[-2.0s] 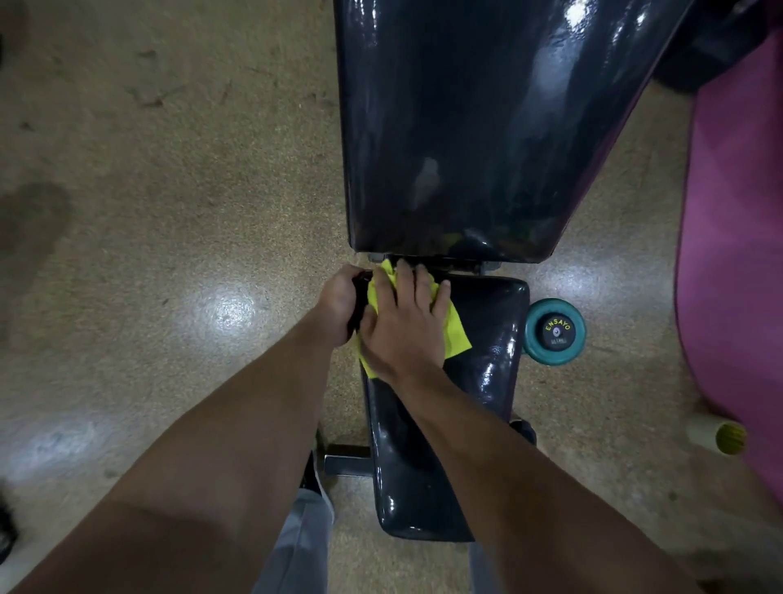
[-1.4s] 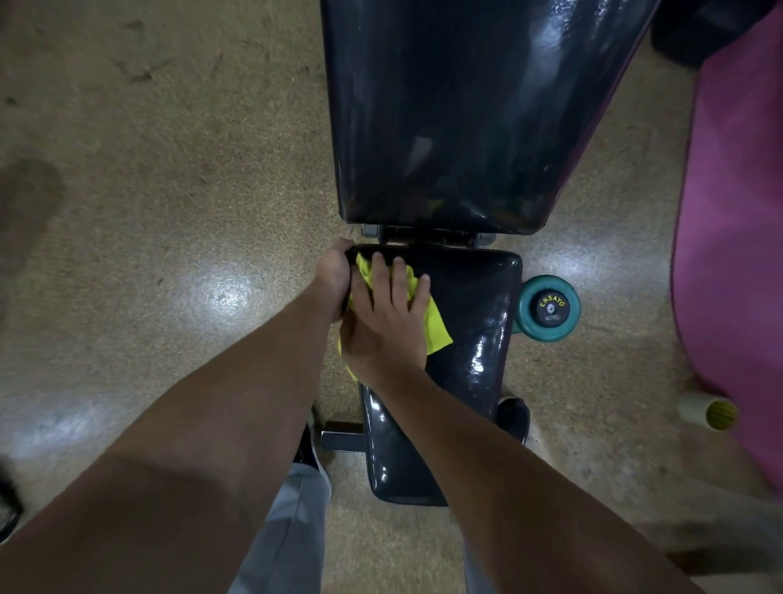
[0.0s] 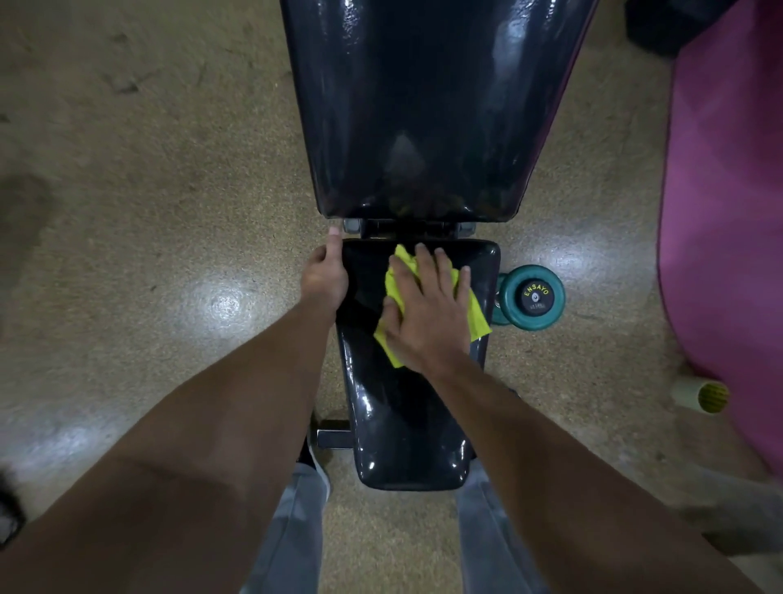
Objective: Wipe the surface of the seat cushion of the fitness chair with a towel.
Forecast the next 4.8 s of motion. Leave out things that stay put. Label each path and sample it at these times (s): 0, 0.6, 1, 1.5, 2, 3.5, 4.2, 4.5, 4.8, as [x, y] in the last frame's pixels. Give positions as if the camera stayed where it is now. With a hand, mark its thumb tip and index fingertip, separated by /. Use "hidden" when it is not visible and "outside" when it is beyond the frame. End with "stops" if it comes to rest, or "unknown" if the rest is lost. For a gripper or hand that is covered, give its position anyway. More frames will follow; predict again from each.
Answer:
yellow-green towel: [429, 307] [422, 291] [450, 295] [450, 311] [451, 332] [449, 358] [449, 356] [451, 367] [441, 371]
left hand: [333, 224]/[341, 246] [331, 244]/[337, 257] [331, 245]/[339, 259] [331, 243]/[344, 265] [329, 244]/[341, 264] [327, 255]/[348, 283] stops
right hand: [392, 297]/[400, 255] [384, 280]/[400, 244] [417, 281]/[436, 246] [414, 301]/[433, 261] [417, 323]/[432, 280] [421, 350]/[439, 306] [427, 347]/[448, 306] [432, 357]/[451, 314] [418, 367]/[430, 319]

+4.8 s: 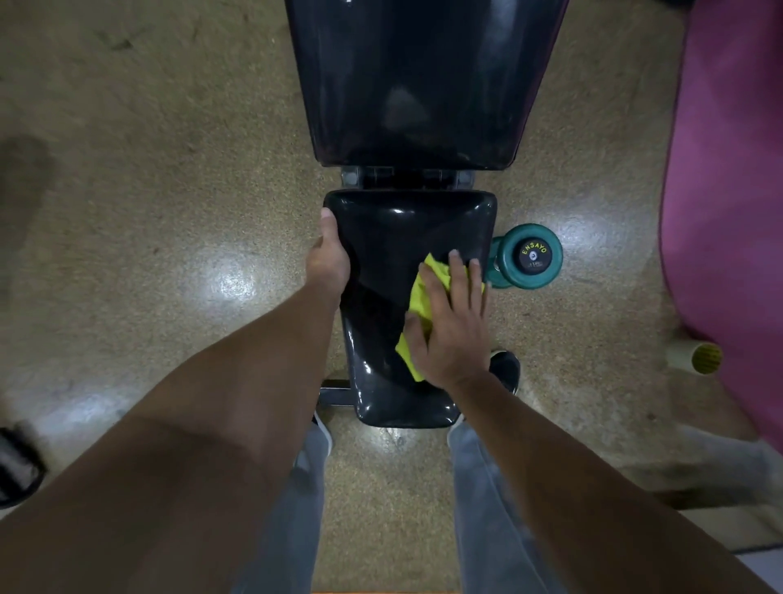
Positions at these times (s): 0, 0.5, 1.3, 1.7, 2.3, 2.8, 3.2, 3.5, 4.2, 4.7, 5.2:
yellow-green towel: [436, 316] [439, 291] [432, 302] [427, 321] [389, 350] [387, 363] [422, 353] [432, 364] [394, 385] [378, 387] [382, 382]
left hand: [324, 207]/[343, 239] [327, 213]/[350, 245] [326, 226]/[343, 251] [325, 223]/[347, 251] [328, 226]/[353, 253] [328, 226]/[349, 251] [327, 228]/[348, 255] [327, 228]/[350, 253] [327, 227]/[349, 250] stops
right hand: [413, 312]/[425, 267] [411, 281]/[434, 240] [395, 295]/[413, 251] [392, 313]/[405, 267] [347, 351]/[352, 303] [348, 372]/[350, 324] [384, 345]/[401, 298] [417, 353]/[436, 311] [359, 405]/[352, 360] [346, 416]/[336, 380] [352, 411]/[342, 390]

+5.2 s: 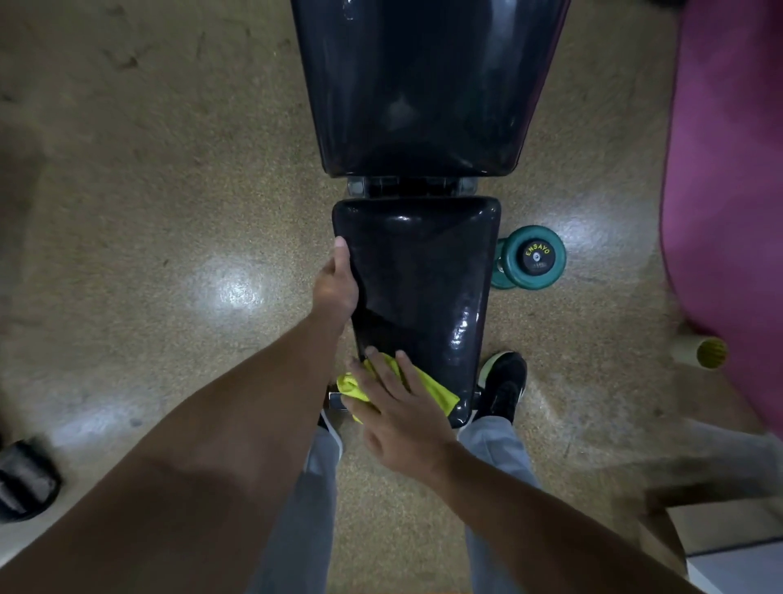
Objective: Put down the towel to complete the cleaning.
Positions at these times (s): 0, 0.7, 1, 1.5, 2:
yellow-green towel: [394, 386] [450, 351] [529, 276] [576, 257] [539, 254]
left hand: [340, 238]/[353, 256] [439, 344]/[420, 315] [517, 256]/[508, 246] [558, 251]/[550, 237] [519, 246]/[519, 242]
right hand: [366, 415]/[356, 394] [449, 331]/[480, 324] [542, 272]/[532, 276] [592, 254]/[593, 235] [561, 253]/[561, 241]

